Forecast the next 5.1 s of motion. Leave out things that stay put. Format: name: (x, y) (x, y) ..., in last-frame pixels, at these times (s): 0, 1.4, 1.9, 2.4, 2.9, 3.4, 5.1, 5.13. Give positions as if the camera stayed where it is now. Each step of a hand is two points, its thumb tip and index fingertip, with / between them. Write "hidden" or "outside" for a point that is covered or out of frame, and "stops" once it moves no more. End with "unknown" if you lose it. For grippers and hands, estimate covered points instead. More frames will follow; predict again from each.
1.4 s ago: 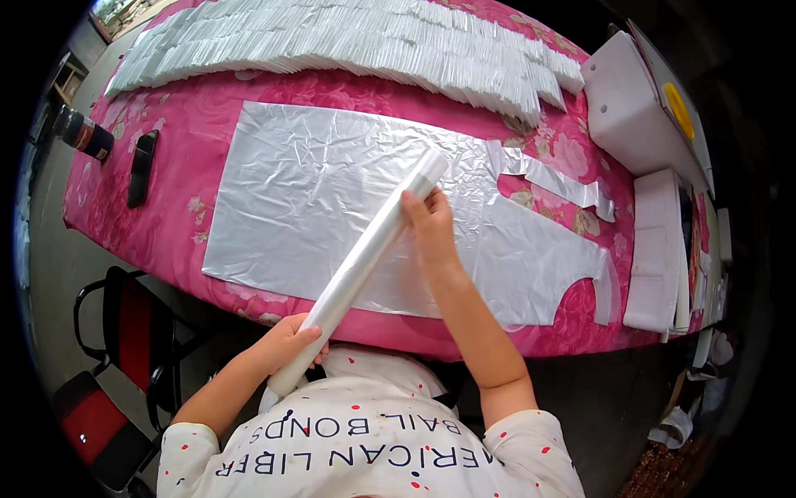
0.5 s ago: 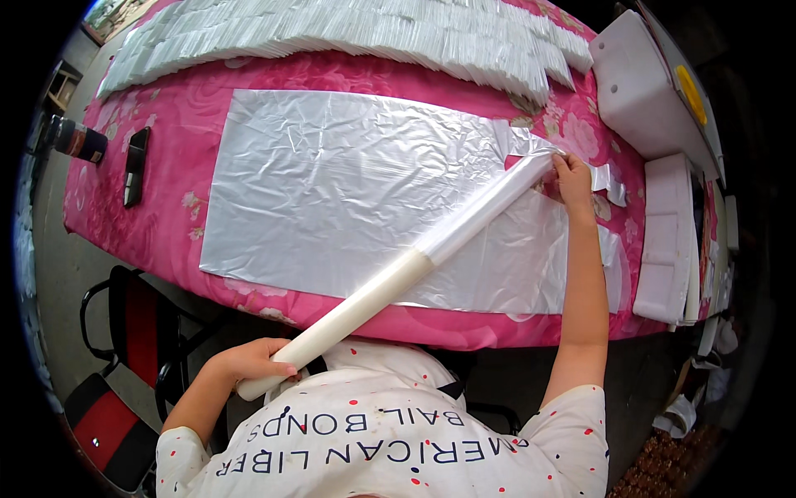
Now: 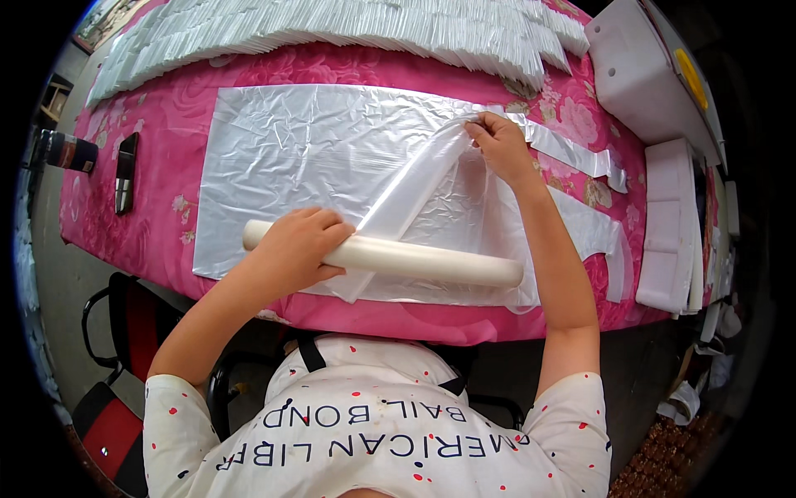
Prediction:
cream plastic tube: (383, 255) (442, 251) (420, 138) stops
thin white plastic apron: (410, 193) (393, 207) (391, 223) (387, 246) (389, 205) (395, 200) (387, 219) (387, 218)
left hand: (343, 277)/(355, 241) (380, 329)/(402, 289) (376, 330)/(402, 308) (363, 334)/(389, 311) (365, 255)/(365, 215) (401, 292)/(391, 232) (373, 232)/(354, 187) (372, 231)/(352, 186)
right hand: (468, 126)/(466, 129) (458, 263)/(446, 229) (423, 146)/(407, 117) (407, 291)/(382, 266) (408, 246)/(408, 247) (406, 242)/(416, 230) (409, 222)/(416, 236) (409, 222)/(415, 237)

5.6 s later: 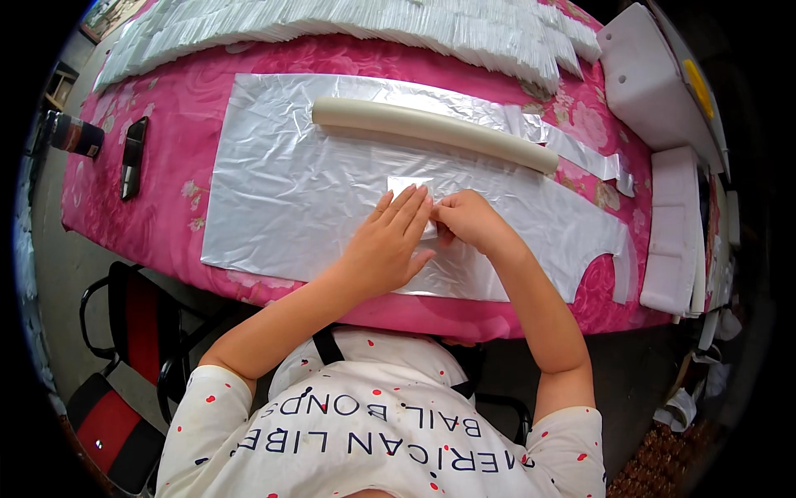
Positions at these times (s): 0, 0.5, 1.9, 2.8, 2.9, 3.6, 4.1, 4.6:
cream plastic tube: (438, 127) (438, 127) (438, 127) (438, 127) (438, 127) (471, 193) (529, 231) (510, 228)
thin white plastic apron: (413, 199) (422, 204) (525, 147) (583, 120) stops
thin white plastic apron: (354, 181) (354, 181) (354, 181) (354, 181) (354, 181) (512, 185) (598, 226) (420, 200)
left hand: (428, 252)/(428, 197) (440, 265)/(414, 183) (350, 305)/(355, 289) (422, 284)/(444, 250) (435, 271)/(458, 234) (446, 211)/(474, 197) (494, 281)/(510, 260) (295, 209)/(301, 212)
right hand: (428, 208)/(434, 229) (428, 236)/(440, 230) (542, 155)/(545, 153) (469, 262)/(485, 221) (478, 271)/(492, 229) (619, 264)/(622, 257) (547, 284)/(560, 280) (481, 323)/(509, 309)

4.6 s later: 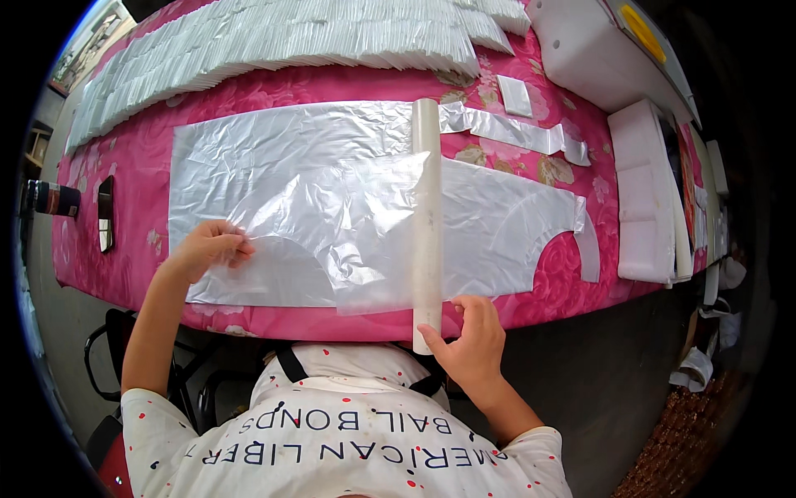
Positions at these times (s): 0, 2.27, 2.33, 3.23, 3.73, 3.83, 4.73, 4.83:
cream plastic tube: (427, 227) (426, 230) (426, 230) (428, 229) (309, 234) (282, 235) (204, 245) (204, 246)
thin white plastic apron: (354, 212) (339, 185) (339, 188) (326, 188) (327, 198) (303, 185) (219, 213) (223, 221)
left hand: (239, 240)/(246, 242) (415, 245)/(413, 201) (417, 246)/(417, 202) (368, 112)/(394, 125) (204, 197)/(238, 193) (180, 237)/(210, 231) (222, 335)/(212, 302) (201, 344)/(223, 310)
right hand: (425, 325)/(454, 308) (224, 184)/(230, 166) (214, 207)/(218, 181) (439, 266)/(436, 220) (279, 317)/(254, 276) (279, 281)/(256, 242) (181, 201)/(197, 168) (173, 199)/(186, 182)

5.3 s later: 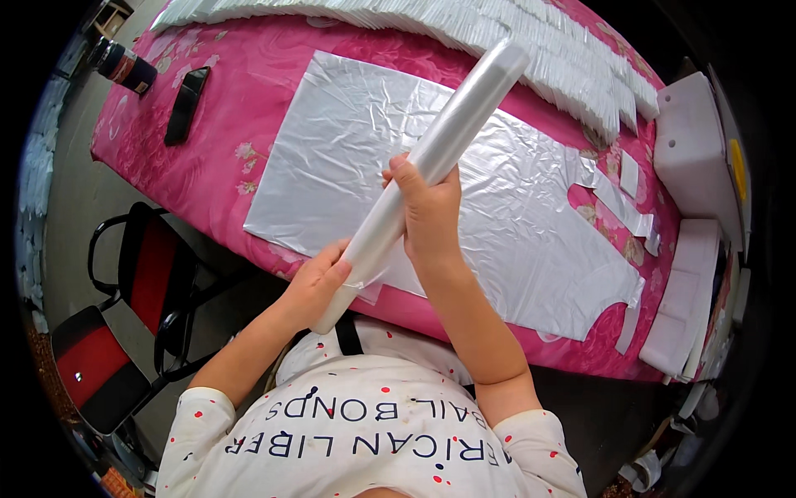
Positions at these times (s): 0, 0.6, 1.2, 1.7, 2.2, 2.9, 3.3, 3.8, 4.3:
cream plastic tube: (404, 197) (391, 272) (385, 296) (436, 273) (460, 238) (573, 229) (485, 256) (507, 167) (510, 167)
thin white plastic apron: (429, 159) (422, 251) (503, 228) (485, 222) (496, 202) (469, 228) (464, 217) (457, 241) (457, 255)
left hand: (351, 264)/(363, 252) (342, 321)/(357, 329) (328, 344)/(339, 334) (397, 287)/(412, 253) (419, 337)/(447, 292) (411, 345)/(454, 308) (421, 327)/(454, 312) (408, 326)/(434, 315) (416, 316)/(449, 270)
right hand: (393, 159)/(414, 145) (507, 177)/(501, 178) (581, 184)/(577, 187) (550, 172)/(547, 174) (549, 164)/(551, 156) (572, 262)/(585, 240) (506, 277)/(509, 251) (512, 223)/(505, 191) (462, 292)/(455, 270)

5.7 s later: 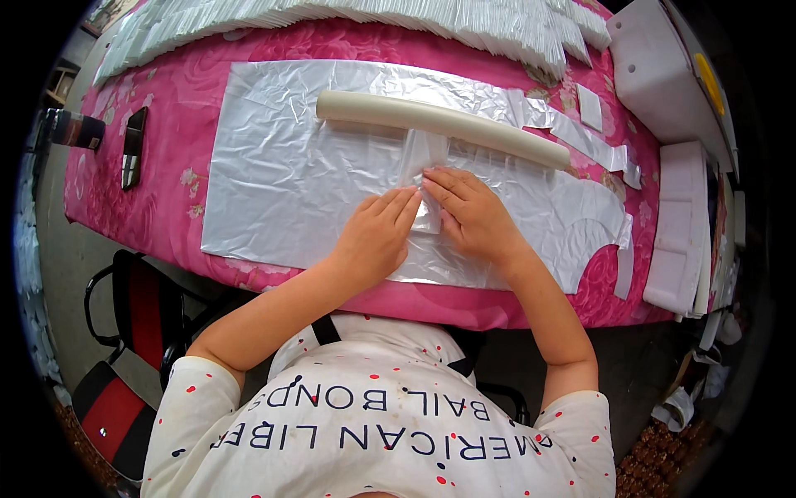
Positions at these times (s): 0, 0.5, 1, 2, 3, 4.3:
cream plastic tube: (448, 123) (448, 123) (448, 123) (448, 123) (448, 123) (446, 194)
thin white plastic apron: (424, 181) (413, 241) (413, 211) (422, 212) (406, 230) (592, 109)
left hand: (401, 233)/(418, 193) (381, 284)/(411, 253) (398, 226)/(382, 178) (430, 258)/(410, 181) (342, 295)/(346, 255) (457, 259)/(467, 201)
right hand: (445, 213)/(429, 186) (433, 266)/(419, 254) (429, 219)/(434, 229) (436, 246)/(450, 223) (433, 236)/(437, 229) (554, 236)/(569, 213)

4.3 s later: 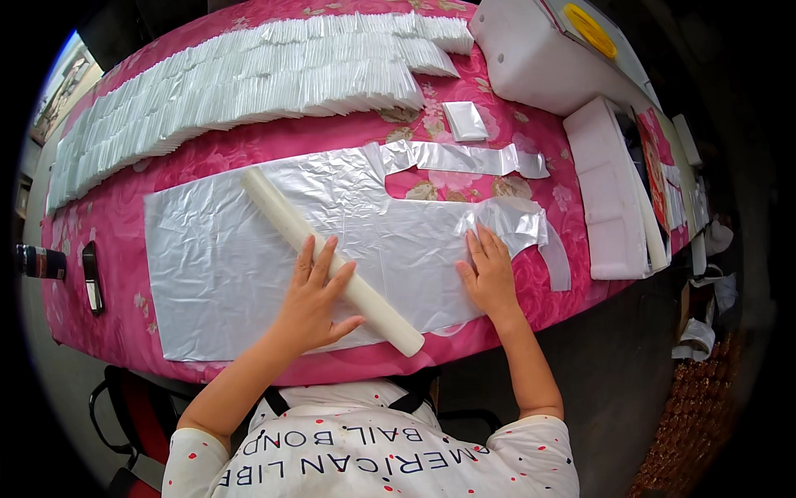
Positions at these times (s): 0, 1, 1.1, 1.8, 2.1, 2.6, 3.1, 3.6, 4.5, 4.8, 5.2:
cream plastic tube: (332, 265) (371, 272) (370, 272) (374, 274) (378, 278) (370, 277) (378, 276) (380, 277) (371, 274) stops
thin white plastic apron: (354, 243) (354, 243) (354, 243) (396, 256) (343, 256) (307, 268) (300, 258) (297, 255) (292, 252) (291, 251) (282, 235)
left hand: (361, 319)/(352, 266) (392, 324)/(383, 267) (392, 324)/(384, 268) (393, 325)/(388, 269) (400, 327)/(389, 271) (213, 298)/(216, 292) (182, 264)/(180, 249) (360, 276)/(354, 234) (357, 280)/(350, 239) (358, 278)/(353, 236) (365, 273)/(353, 234)
right hand: (462, 262)/(472, 233) (512, 237)/(526, 211) (522, 235)/(537, 211) (549, 243)/(556, 237) (421, 295)/(419, 273) (393, 360)/(415, 337) (383, 375)/(410, 364) (379, 378)/(406, 367) (488, 127)/(474, 118) (589, 117)/(573, 98) (169, 231)/(170, 213)

